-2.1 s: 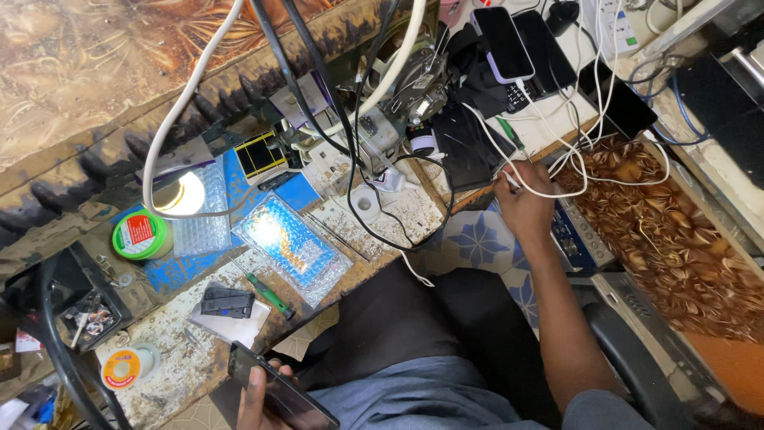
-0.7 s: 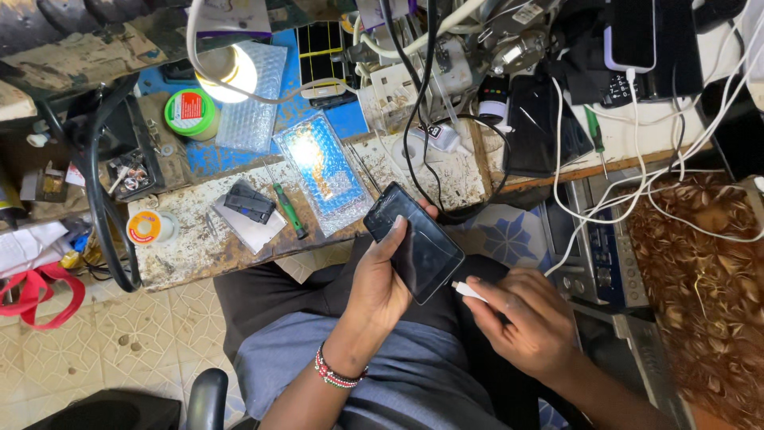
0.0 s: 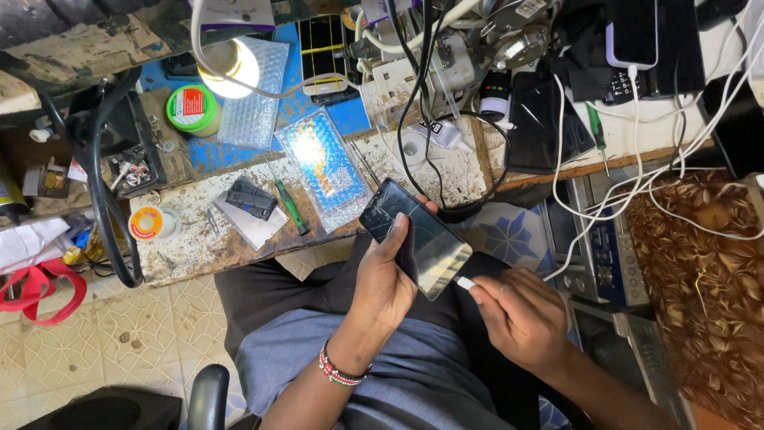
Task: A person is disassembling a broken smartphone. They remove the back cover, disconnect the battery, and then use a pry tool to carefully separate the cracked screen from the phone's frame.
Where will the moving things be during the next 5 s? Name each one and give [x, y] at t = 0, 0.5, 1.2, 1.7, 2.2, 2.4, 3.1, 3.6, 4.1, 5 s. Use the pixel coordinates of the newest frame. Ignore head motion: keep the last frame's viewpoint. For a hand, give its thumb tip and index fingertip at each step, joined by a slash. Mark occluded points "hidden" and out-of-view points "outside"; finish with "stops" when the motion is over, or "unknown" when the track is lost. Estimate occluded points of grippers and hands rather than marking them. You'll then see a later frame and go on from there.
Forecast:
black smartphone with cracked screen: [415, 239] [411, 234] [401, 230] [375, 221] stops
white charging cable: [563, 268] [567, 269] [551, 252] [506, 233] [482, 249] [485, 247] [510, 234] [519, 227] stops
left hand: [406, 225]/[420, 209] [400, 224]/[406, 200] [395, 224]/[399, 200] [351, 218]/[385, 195] [342, 219]/[376, 194] [341, 219]/[375, 194] [347, 222]/[380, 199] [341, 220]/[360, 191] stops
right hand: [477, 296]/[477, 287] [480, 291]/[476, 284] [473, 280]/[464, 274] [473, 281]/[467, 279] unknown

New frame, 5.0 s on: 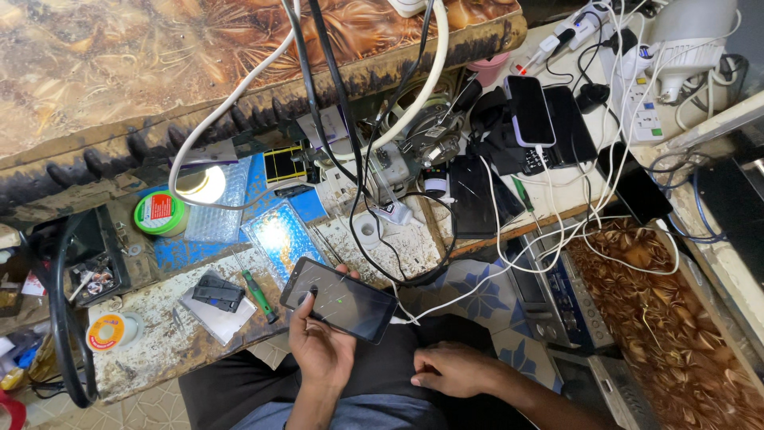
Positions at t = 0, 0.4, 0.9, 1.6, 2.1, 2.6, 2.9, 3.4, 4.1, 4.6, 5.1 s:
black smartphone with cracked screen: [338, 300] [338, 300] [339, 300] [331, 301] [325, 303] [324, 305] [324, 304] [327, 303] [329, 302] [320, 307] [322, 305]
white charging cable: [473, 288] [473, 289] [474, 289] [446, 297] [433, 303] [432, 307] [430, 309] [431, 308] [433, 307] [425, 310] [426, 309]

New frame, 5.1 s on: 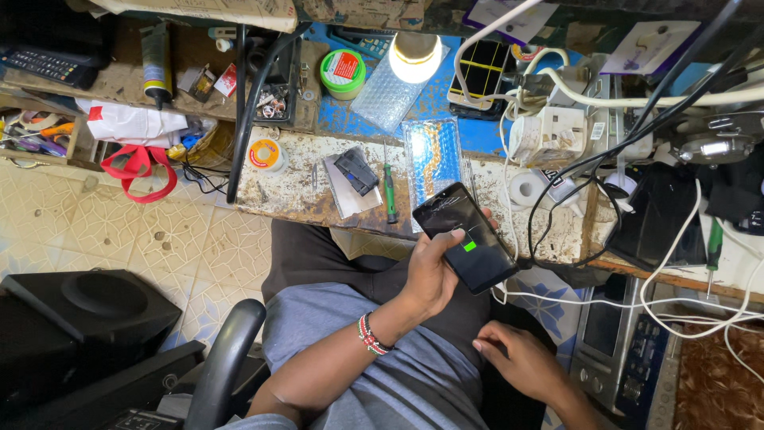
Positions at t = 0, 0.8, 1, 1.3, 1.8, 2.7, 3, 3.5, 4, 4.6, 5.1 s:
black smartphone with cracked screen: [464, 238] [489, 260] [489, 262] [492, 261] [503, 259] [506, 260] [504, 259] [438, 240] [301, 232] [307, 265] [328, 280]
white charging cable: [578, 302] [605, 303] [604, 305] [613, 324] [626, 335] [635, 338] [628, 337] [586, 312] [552, 284] stops
metal tweezers (pry tool): [472, 178] [472, 178] [472, 178] [472, 178] [472, 178] [472, 178] [472, 178] [472, 178] [472, 178] [472, 178] [392, 264]
left hand: [465, 238]/[477, 221] [501, 265]/[514, 244] [505, 267]/[516, 248] [508, 269]/[514, 249] [517, 293]/[512, 270] [513, 308]/[460, 303] [512, 306]/[483, 294] [445, 283]/[452, 264] [303, 255]/[302, 259] [313, 263]/[332, 276] [331, 288]/[347, 289]
right hand: [478, 349]/[482, 355] [513, 324]/[525, 318] [514, 325]/[526, 321] [514, 324]/[524, 322] [520, 326]/[530, 322] [528, 326]/[538, 326] [523, 327]/[532, 325] [480, 332]/[479, 318] [466, 279]/[468, 268] [477, 248]/[479, 250] [383, 288]/[371, 285]

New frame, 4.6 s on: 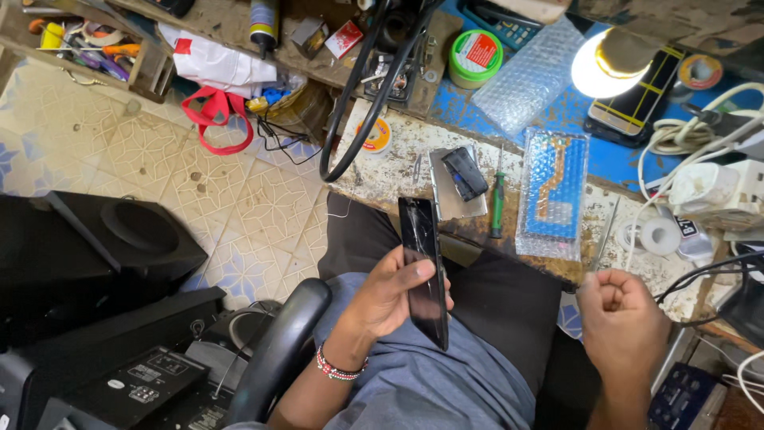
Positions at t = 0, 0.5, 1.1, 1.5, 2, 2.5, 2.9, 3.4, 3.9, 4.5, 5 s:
black smartphone with cracked screen: [423, 272] [452, 298] [460, 319] [461, 319] [460, 321] [460, 325] [456, 313] [455, 320] stops
metal tweezers (pry tool): [608, 232] [612, 335] [574, 357] [577, 347] [577, 345] [583, 355] [575, 337] stops
left hand: [434, 274]/[445, 289] [463, 313]/[466, 310] [465, 333]/[478, 347] [468, 334]/[480, 338] [466, 332]/[486, 341] [473, 338]/[480, 337] [472, 331]/[479, 321] [473, 335]/[483, 324] [474, 342]/[480, 326] stops
right hand: [594, 286]/[594, 288] [557, 342]/[531, 330] [539, 356]/[520, 335] [534, 337]/[516, 329] [532, 331]/[512, 326] [536, 339]/[521, 334] [529, 323]/[507, 317] [527, 320]/[507, 316] [526, 322]/[505, 320] stops

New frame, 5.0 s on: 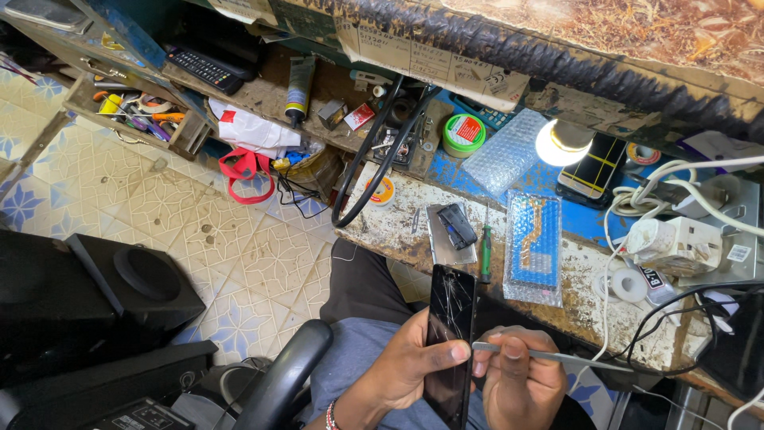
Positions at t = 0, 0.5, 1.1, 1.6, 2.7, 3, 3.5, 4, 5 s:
metal tweezers (pry tool): [552, 356] [553, 356] [553, 354] [554, 352] [553, 351] [553, 351] [553, 348] [553, 347] [554, 333]
left hand: [468, 356]/[475, 350] [471, 356]/[475, 348] [471, 355]/[474, 346] [472, 354]/[476, 345] [472, 351]/[474, 347] [472, 352]/[473, 344] [473, 349]/[473, 340] [474, 347]/[477, 339] [455, 331]/[456, 318]
right hand: [513, 347]/[495, 349] [513, 347]/[496, 349] [513, 347]/[497, 347] [513, 345]/[496, 347] [510, 343]/[494, 344] [511, 343]/[493, 343] [511, 340]/[494, 340] [512, 337]/[495, 339] [537, 331]/[507, 336]

